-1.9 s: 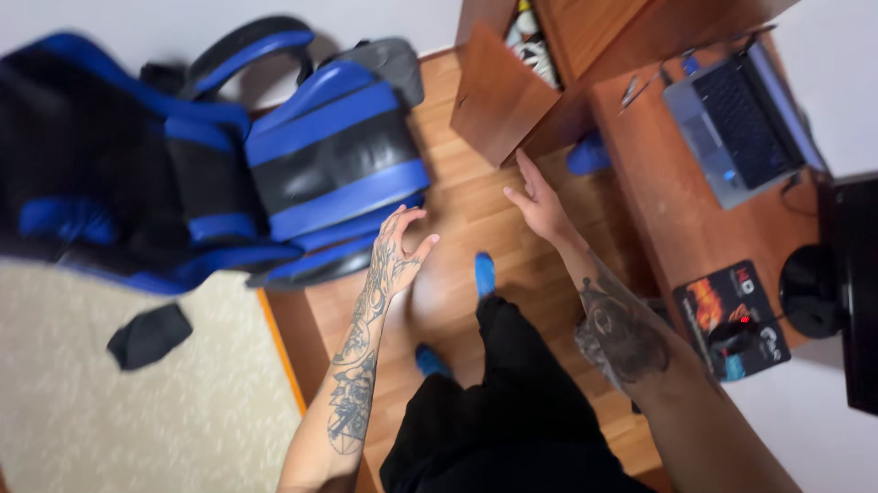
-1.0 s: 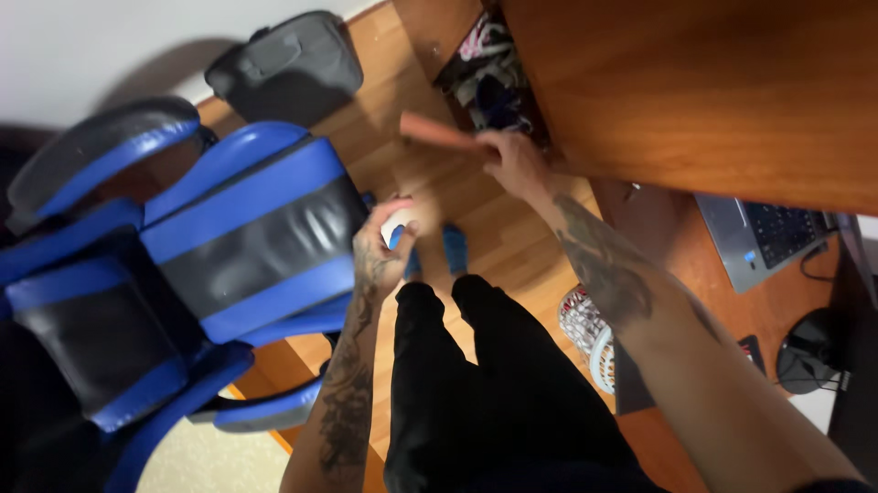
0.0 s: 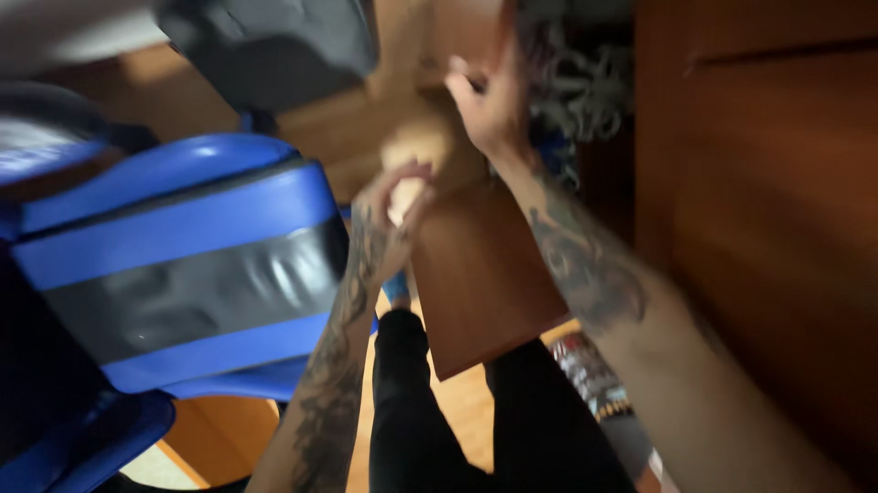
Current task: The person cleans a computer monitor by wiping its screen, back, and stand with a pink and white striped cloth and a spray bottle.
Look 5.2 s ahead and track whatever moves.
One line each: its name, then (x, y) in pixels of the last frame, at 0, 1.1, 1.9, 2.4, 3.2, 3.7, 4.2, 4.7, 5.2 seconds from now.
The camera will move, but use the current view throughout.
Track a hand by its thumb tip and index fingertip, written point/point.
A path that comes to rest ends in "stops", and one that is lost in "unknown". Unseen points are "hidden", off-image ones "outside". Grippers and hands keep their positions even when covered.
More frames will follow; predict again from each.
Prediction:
pink and white striped cloth: hidden hidden (559, 352) (581, 481) outside outside outside outside outside
clear spray bottle with white trigger: hidden hidden (529, 192) (550, 258) (565, 297) (559, 415) (545, 417) (560, 397) outside
wooden cabinet door: (487, 281) (487, 281) (487, 281) (487, 281) (466, 256) (469, 178) (502, 136) (458, 137) (458, 137)
wooden cabinet door: (460, 38) outside outside outside (456, 25) stops
left hand: (431, 189)/(427, 173) (409, 167)/(411, 129) (485, 127)/(525, 41) (528, 179)/(544, 143) (457, 326)/(459, 281) (459, 156)/(487, 128) (499, 138)/(519, 101) (517, 385)/(543, 353) outside
right hand: (454, 74)/(485, 33) (489, 29)/(491, 27) (562, 238)/(568, 207) (581, 316)/(580, 276) (603, 375)/(610, 333) outside outside outside outside

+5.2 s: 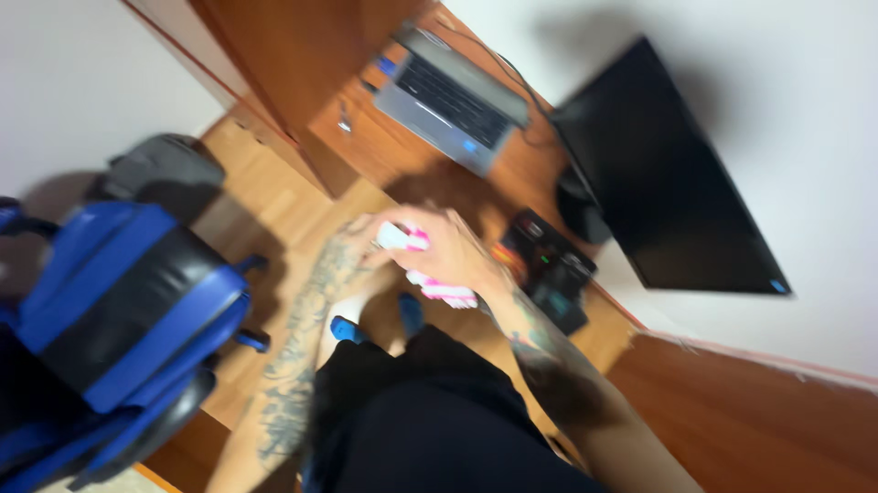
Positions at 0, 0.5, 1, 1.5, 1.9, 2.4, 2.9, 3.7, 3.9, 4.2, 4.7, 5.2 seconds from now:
pink and white striped cloth: (442, 283) (549, 315) (592, 312) (600, 240) (569, 199) (498, 146) (501, 159) (498, 156) (497, 159) (499, 168) (511, 167) (545, 151)
clear spray bottle with white trigger: (390, 241) (455, 312) (521, 304) (533, 226) (508, 169) (485, 119) stops
left hand: (393, 248)/(393, 221) (467, 302)/(464, 281) (530, 289)/(521, 277) (544, 215)/(529, 198) (527, 165)/(508, 152) (423, 97)/(417, 89) (415, 77)/(416, 80) (417, 65)/(416, 67) (418, 65)/(418, 63) (419, 63)/(419, 59) (425, 50)/(427, 40) (551, 121)/(558, 104)
right hand: (400, 254)/(385, 224) (588, 308)/(581, 255) (619, 303)/(604, 285) (621, 230)/(612, 209) (580, 151)/(561, 158) (496, 161)/(493, 116) (498, 158)/(499, 129) (497, 150)/(494, 125) (494, 149)/(491, 129) (494, 154)/(494, 133) (514, 133)/(515, 119) (552, 125)/(553, 110)

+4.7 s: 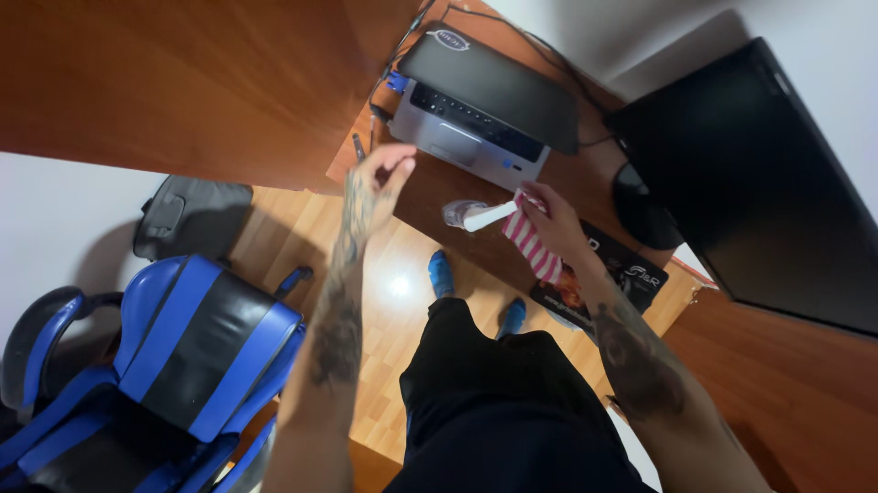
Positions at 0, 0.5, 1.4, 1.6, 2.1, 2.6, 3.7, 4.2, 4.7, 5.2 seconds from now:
pink and white striped cloth: (532, 240) (567, 225) (600, 236) (575, 241) (563, 287) (603, 275) (609, 254) (653, 270) (651, 309) (638, 382)
clear spray bottle with white trigger: (471, 215) (471, 215) (471, 215) (471, 215) (471, 215) (471, 215) (471, 215) (527, 266) (607, 396) (641, 482)
left hand: (410, 163)/(410, 150) (586, 351)/(590, 333) (520, 229)/(515, 222) (543, 232)/(558, 233) (544, 288)/(543, 257) (568, 291)/(573, 292) (519, 228)/(471, 194) (537, 253)/(538, 230) (613, 359)/(595, 349) (605, 425)/(614, 402)
right hand: (528, 203)/(525, 184) (570, 199)/(567, 176) (625, 224)/(607, 209) (619, 232)/(599, 220) (584, 284)/(570, 260) (618, 252)/(593, 234) (616, 251)/(636, 203) (645, 293)/(651, 241) (648, 342)/(644, 285) (638, 415)/(624, 373)

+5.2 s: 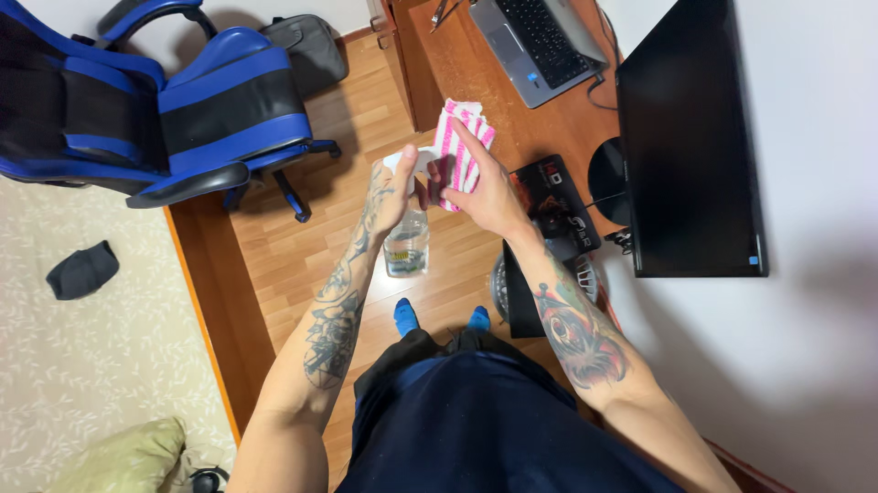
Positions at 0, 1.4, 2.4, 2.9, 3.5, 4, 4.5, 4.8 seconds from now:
pink and white striped cloth: (461, 151) (441, 147) (432, 165) (429, 170) (436, 158) (436, 155) (454, 145) (474, 144)
clear spray bottle with white trigger: (406, 226) (398, 179) (387, 208) (382, 214) (376, 230) (383, 214) (392, 212) (406, 214)
left hand: (412, 146)/(436, 168) (431, 155)/(409, 180) (424, 154)/(438, 139) (434, 134)/(416, 156) (435, 149)/(423, 182) (430, 186)/(438, 142) (447, 151)/(437, 165) (464, 158)/(461, 162)
right hand: (446, 197)/(454, 118) (431, 191)/(446, 115) (411, 207)/(430, 125) (411, 208)/(423, 142) (429, 205)/(441, 127) (423, 200)/(441, 120) (437, 187)/(463, 111) (457, 185)/(485, 110)

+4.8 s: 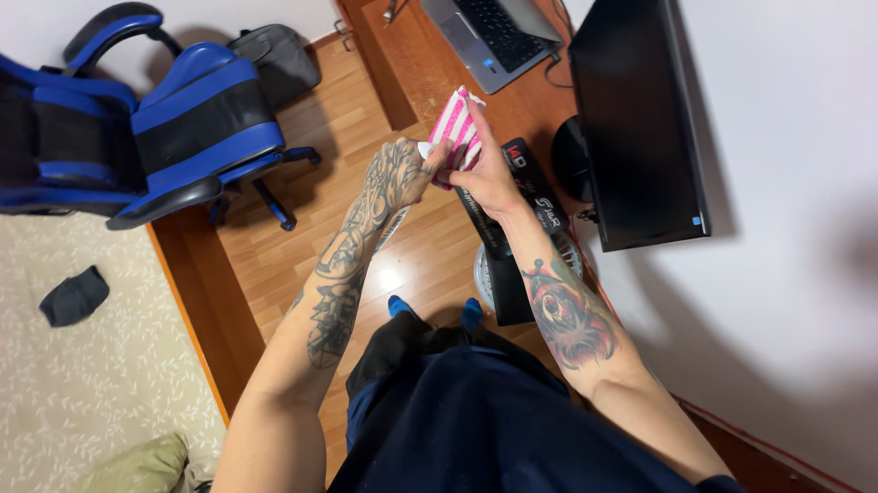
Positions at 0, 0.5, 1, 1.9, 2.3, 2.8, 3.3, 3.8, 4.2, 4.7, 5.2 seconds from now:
pink and white striped cloth: (457, 136) (525, 135) (547, 159) (596, 202) (624, 176) (683, 159) (677, 161) (662, 178) (676, 186) (631, 199) (627, 200)
clear spray bottle with white trigger: (398, 212) (431, 156) (469, 90) (519, 97) stops
left hand: (448, 149)/(446, 155) (475, 111)/(469, 114) (487, 72)/(484, 62) (570, 183)/(587, 179) (601, 172)/(614, 168) (687, 169)/(683, 160) (679, 177)/(668, 168) (669, 195)/(658, 182) (679, 205)/(668, 192) (641, 199)/(633, 192) (639, 188)/(633, 182)
right hand: (444, 178)/(466, 101) (510, 159)/(553, 106) (528, 178)/(577, 140) (598, 233)/(621, 162) (702, 180)/(741, 117) (731, 131)/(733, 87) (736, 128)/(731, 84) (740, 126)/(733, 80) (738, 125)/(733, 81) (736, 124)/(729, 83) (736, 121)/(733, 76)

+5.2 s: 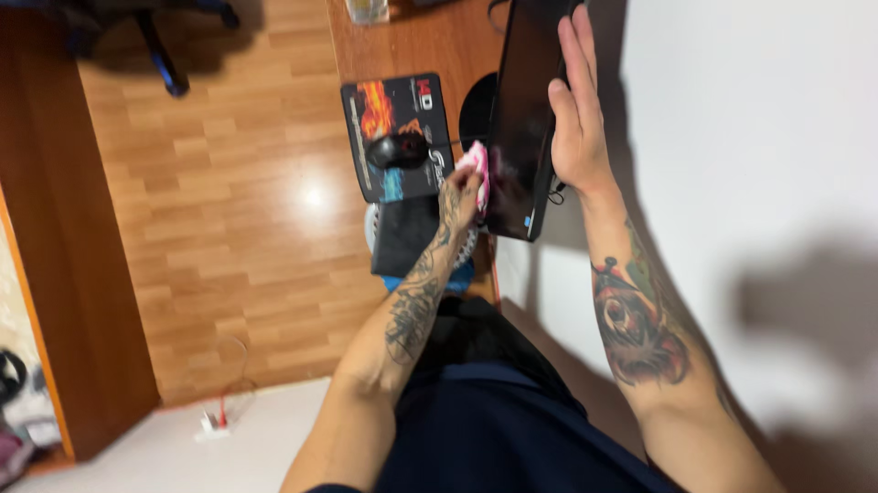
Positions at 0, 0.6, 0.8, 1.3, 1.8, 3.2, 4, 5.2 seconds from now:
pink and white striped cloth: (475, 174) (503, 168) (513, 163) (521, 159) (522, 150) (540, 82) (484, 124) (529, 163)
left hand: (488, 163)/(487, 155) (509, 178)/(510, 160) (509, 190)/(513, 165) (511, 187)/(514, 157) (510, 174)/(513, 146) (530, 119)/(535, 88) (489, 133)/(493, 114) (514, 198)/(515, 162)

